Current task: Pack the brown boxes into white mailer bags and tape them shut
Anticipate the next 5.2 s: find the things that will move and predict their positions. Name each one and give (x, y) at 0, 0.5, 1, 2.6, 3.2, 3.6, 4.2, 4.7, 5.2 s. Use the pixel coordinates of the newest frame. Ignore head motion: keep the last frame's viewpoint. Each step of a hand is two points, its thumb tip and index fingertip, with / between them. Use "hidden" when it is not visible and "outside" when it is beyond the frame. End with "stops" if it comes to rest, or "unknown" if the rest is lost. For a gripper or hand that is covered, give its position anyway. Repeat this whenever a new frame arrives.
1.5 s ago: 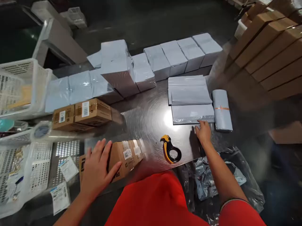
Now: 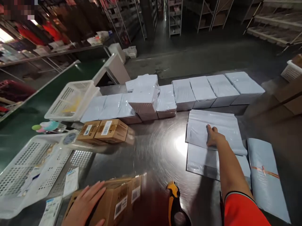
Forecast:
white mailer bag: (215, 131) (216, 139) (217, 149) outside (84, 162) (56, 206) (64, 214) (71, 208) (81, 212)
right hand: (208, 144)/(208, 125) (218, 160)/(214, 157) (212, 167)/(208, 162) outside/(5, 79) (130, 176)/(131, 178) outside/(114, 221) outside outside outside

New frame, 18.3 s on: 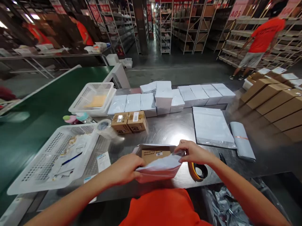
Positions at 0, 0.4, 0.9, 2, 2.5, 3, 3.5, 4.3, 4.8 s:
brown cardboard box with black print: (156, 158) (155, 160) (156, 165) (155, 162) (158, 166) (159, 174) (158, 165) hidden hidden
white mailer bag: (157, 167) (156, 168) (153, 166) (154, 168) (157, 169) (157, 171) (158, 170) (155, 167) (150, 169)
left hand: (140, 176)/(139, 176) (144, 178)/(131, 185) (154, 151)/(156, 140) (149, 163)/(157, 155) (141, 157)/(145, 150) (131, 168)/(144, 164) (130, 156)/(142, 150) (128, 161)/(133, 164) (124, 161)/(126, 165)
right hand: (179, 160)/(174, 153) (176, 165)/(184, 166) (178, 172)/(180, 172) unknown

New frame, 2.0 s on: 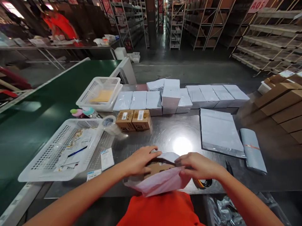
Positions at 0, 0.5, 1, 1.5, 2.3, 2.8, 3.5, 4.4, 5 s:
brown cardboard box with black print: (159, 169) (162, 174) (163, 183) (161, 173) hidden hidden (157, 168) (156, 175) (156, 179)
white mailer bag: (158, 176) (161, 178) (160, 179) (162, 178) (159, 177) (153, 179) (156, 182) (157, 184) (155, 187)
thin adhesive liner strip: hidden hidden hidden hidden hidden hidden hidden (135, 166) (124, 177)
left hand: (153, 170)/(161, 162) (144, 162)/(149, 155) (134, 173)/(148, 169) (134, 164)/(146, 156) (131, 166)/(136, 168) (127, 167)/(128, 170) (129, 170)/(127, 170) (129, 172)/(128, 172) (134, 173)/(129, 173)

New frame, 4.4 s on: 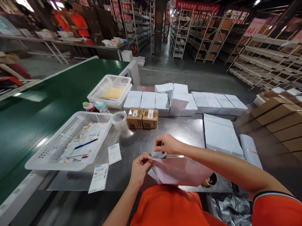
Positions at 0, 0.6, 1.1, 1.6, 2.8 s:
brown cardboard box with black print: (179, 163) (179, 167) (179, 156) (182, 158) hidden
thin adhesive liner strip: (159, 155) (152, 163) (202, 196) (247, 225) hidden
right hand: (153, 152)/(155, 152) (151, 168)/(154, 161) unknown

